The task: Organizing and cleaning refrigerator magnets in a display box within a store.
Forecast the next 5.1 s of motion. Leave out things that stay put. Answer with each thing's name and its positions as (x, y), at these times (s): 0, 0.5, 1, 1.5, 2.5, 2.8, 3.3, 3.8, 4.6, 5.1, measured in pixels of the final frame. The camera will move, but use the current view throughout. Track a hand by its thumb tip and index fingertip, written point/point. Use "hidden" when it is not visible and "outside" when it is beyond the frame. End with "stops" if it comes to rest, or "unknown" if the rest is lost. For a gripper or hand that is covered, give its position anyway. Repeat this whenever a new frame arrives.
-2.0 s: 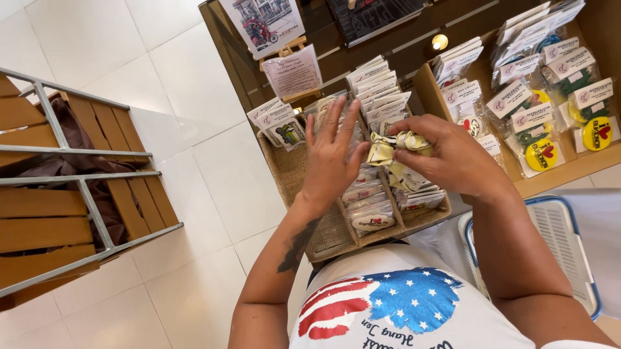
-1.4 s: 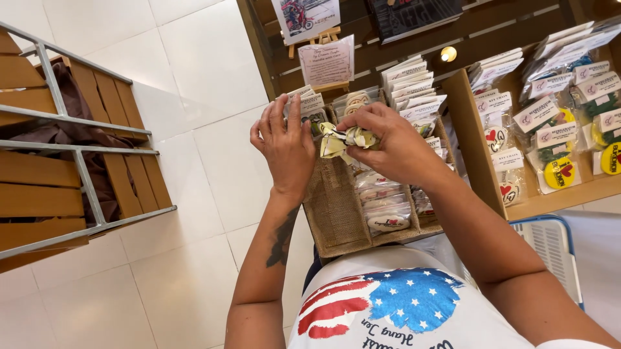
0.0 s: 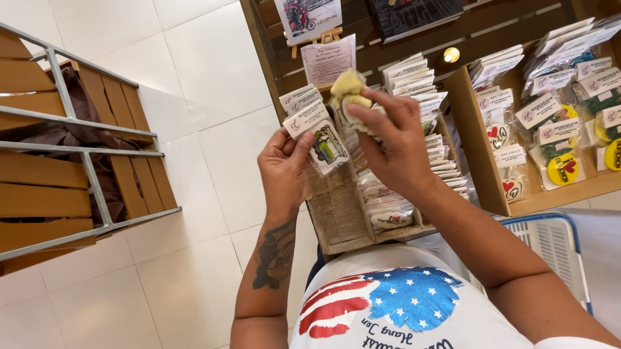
yellow patterned cleaning cloth: (353, 99) (347, 132) (473, 137) (468, 164) (467, 188) (467, 185) (460, 181) (443, 180) (443, 175) (451, 174)
packaged magnet with green picture: (319, 140) (326, 117) (420, 116) (431, 126) (417, 128) (415, 129) (413, 127) (421, 139) (417, 134) (413, 131)
left hand: (308, 133)/(301, 120) (322, 127)/(314, 110) (413, 126)/(415, 99) (425, 125)/(434, 111) (411, 125)/(420, 111) (410, 124)/(419, 110) (409, 123)/(418, 110) (416, 134)/(427, 125) (421, 155)/(421, 140) (400, 141)/(396, 129)
right hand: (359, 128)/(347, 109) (350, 171)/(332, 159) (491, 135)/(479, 126) (473, 162)/(458, 135) (438, 174)/(435, 155) (442, 170)/(436, 152) (437, 171)/(431, 150) (437, 178)/(436, 169) (449, 176)/(439, 160) (451, 170)/(447, 136)

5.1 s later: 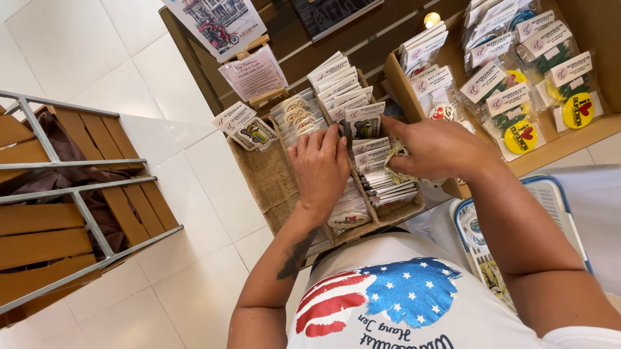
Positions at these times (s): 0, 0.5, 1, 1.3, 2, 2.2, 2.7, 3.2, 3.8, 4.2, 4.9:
yellow patterned cleaning cloth: (399, 163) (400, 160) (406, 179) (408, 181) hidden hidden hidden (388, 175) (391, 180) (392, 182) (338, 154)
packaged magnet with green picture: (366, 122) (359, 123) (354, 127) (356, 127) (358, 121) (358, 121) (358, 121) (358, 121) (358, 121) (358, 121) hidden
packaged magnet with green picture: (250, 129) (250, 129) (250, 129) (250, 129) (250, 129) (250, 129) (251, 134) (254, 134) (246, 143) (282, 129) (321, 129)
left hand: (345, 138)/(339, 126) (340, 142)/(337, 127) (337, 162)/(352, 146) (337, 167)/(353, 157) (325, 161)/(343, 142) (296, 158)/(303, 140) (249, 140)/(227, 121) (252, 141)/(241, 133) (237, 142)/(231, 137) (273, 137)/(262, 126) (335, 142)/(328, 125)
right hand: (395, 160)/(390, 124) (405, 156)/(391, 122) (388, 167)/(380, 143) (392, 171)/(379, 150) (384, 166)/(372, 158) (383, 169)/(370, 159) (384, 170)/(367, 157) (390, 174)/(374, 164) (396, 179)/(377, 166) (395, 179)/(378, 166) (351, 165)/(343, 146)

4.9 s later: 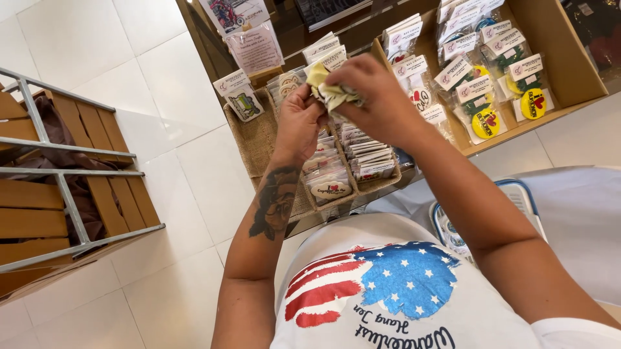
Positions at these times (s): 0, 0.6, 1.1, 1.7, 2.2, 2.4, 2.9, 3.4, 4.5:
yellow patterned cleaning cloth: (330, 87) (380, 117) (379, 125) (383, 124) (387, 122) (386, 119) (360, 128) (360, 131) (336, 99)
packaged magnet with green picture: (315, 87) (347, 87) (349, 100) (347, 100) (347, 100) (347, 100) (347, 100) (347, 100) hidden
packaged magnet with green picture: (240, 97) (240, 97) (240, 97) (240, 97) (240, 97) (240, 97) (241, 100) (247, 98) (298, 101)
left hand: (327, 92)/(322, 77) (342, 96)/(340, 80) (341, 105)/(339, 92) (352, 123)/(352, 119) (329, 118)/(331, 111) (292, 114)/(293, 106) (237, 105)/(223, 95) (248, 99)/(239, 101) (289, 107)/(268, 84)
right hand: (342, 102)/(335, 77) (380, 124)/(374, 109) (380, 131)/(371, 121) (387, 130)/(372, 122) (390, 126)/(379, 111) (390, 124)/(377, 104) (357, 134)/(351, 117) (359, 139)/(352, 117) (342, 117)/(332, 92)

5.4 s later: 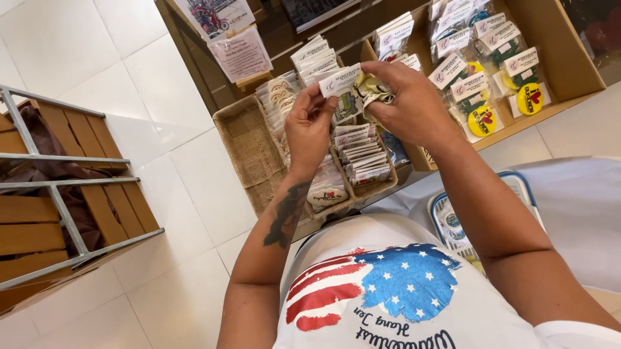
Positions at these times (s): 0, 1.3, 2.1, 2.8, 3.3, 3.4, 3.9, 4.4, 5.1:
yellow patterned cleaning cloth: (373, 93) (390, 110) (399, 135) (389, 138) (363, 138) (354, 144) (358, 143) (387, 140) (388, 159)
bunch of packaged I-love magnets: (369, 171) (369, 171) (368, 165) (366, 170) (325, 155) (314, 155) (307, 151) (305, 147) (300, 139)
left hand: (335, 102)/(327, 84) (346, 127)/(347, 119) (360, 175)/(358, 165) (360, 182)/(354, 169) (329, 178)/(320, 159) (319, 176)/(311, 163) (307, 166)/(293, 135) (341, 152)/(338, 131) (357, 167)/(357, 150)
right hand: (374, 109)/(365, 65) (393, 121)/(384, 95) (404, 146)/(393, 122) (395, 151)/(382, 127) (369, 151)/(353, 128) (357, 156)/(344, 134) (363, 157)/(349, 134) (392, 152)/(379, 127) (397, 166)/(381, 142)

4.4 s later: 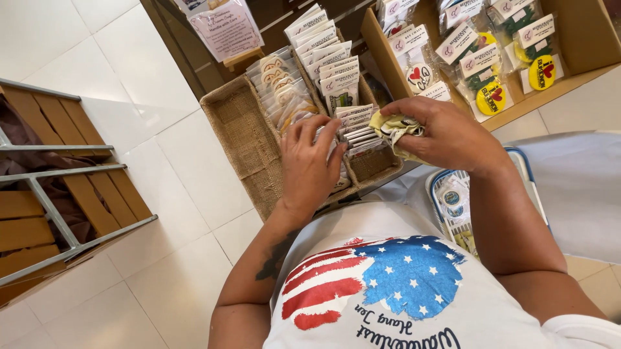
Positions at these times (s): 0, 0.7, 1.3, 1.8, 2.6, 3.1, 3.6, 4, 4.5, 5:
yellow patterned cleaning cloth: (396, 130) (396, 149) (397, 150) (408, 144) (329, 118) (345, 120) (392, 106) (402, 114) (406, 105) (386, 117)
bunch of packaged I-love magnets: (363, 142) (367, 143) (369, 144) (370, 140) (285, 104) (289, 105) (287, 95) (287, 95) (287, 95) hidden
bunch of packaged I-love magnets: (355, 118) (355, 118) (355, 118) (355, 118) (355, 118) (355, 118) (355, 118) (366, 118) (368, 116) (301, 98)
left hand: (344, 144)/(340, 121) (361, 156)/(361, 139) (364, 157)/(368, 136) (365, 153)/(367, 124) (299, 126)/(288, 96) (305, 115)/(276, 71) (334, 102)/(329, 79) (344, 124)/(353, 101) (357, 122)/(362, 109) (298, 120)/(290, 92)
right hand: (402, 144)/(386, 114) (406, 157)/(388, 129) (407, 161)/(388, 138) (421, 153)/(393, 125) (329, 124)/(317, 90) (341, 125)/(328, 100) (390, 107)/(380, 83) (399, 113)/(386, 90) (403, 110)/(393, 84) (386, 119)/(373, 96)

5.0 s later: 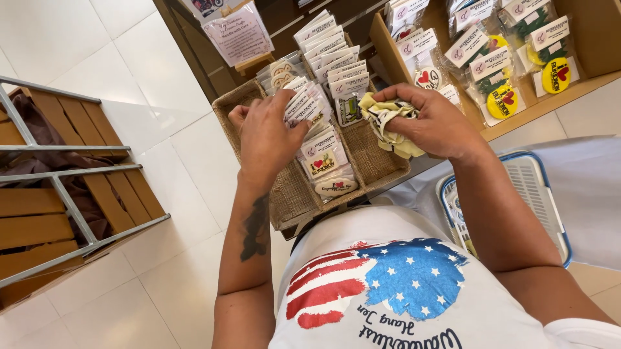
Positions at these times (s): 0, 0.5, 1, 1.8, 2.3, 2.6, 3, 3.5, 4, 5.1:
yellow patterned cleaning cloth: (390, 124) (385, 128) (386, 127) (359, 116) (328, 125) (330, 126) (346, 118) (344, 133) (355, 82) (384, 74)
bunch of packaged I-love magnets: (306, 105) (310, 108) (290, 101) stops
packaged I-love-Bukidnon magnet: hidden (314, 117) (301, 126) (306, 130) (311, 128) (312, 123) (326, 122) (337, 101) (340, 111) (348, 112)
left hand: (303, 126)/(295, 99) (307, 128)/(298, 111) (295, 123)/(292, 117) (305, 130)/(301, 110) (291, 120)/(308, 98) (289, 117)/(312, 91) (300, 113)/(326, 83) (317, 109)/(330, 83) (346, 130)/(340, 88) (347, 123)/(341, 97)
right hand: (389, 127)/(377, 104) (383, 132)/(370, 109) (383, 130)/(370, 108) (351, 125)/(340, 90) (331, 142)/(316, 118) (333, 138)/(318, 117) (341, 133)/(334, 108) (346, 143)/(330, 123) (354, 96)/(341, 68) (377, 110)/(361, 87)

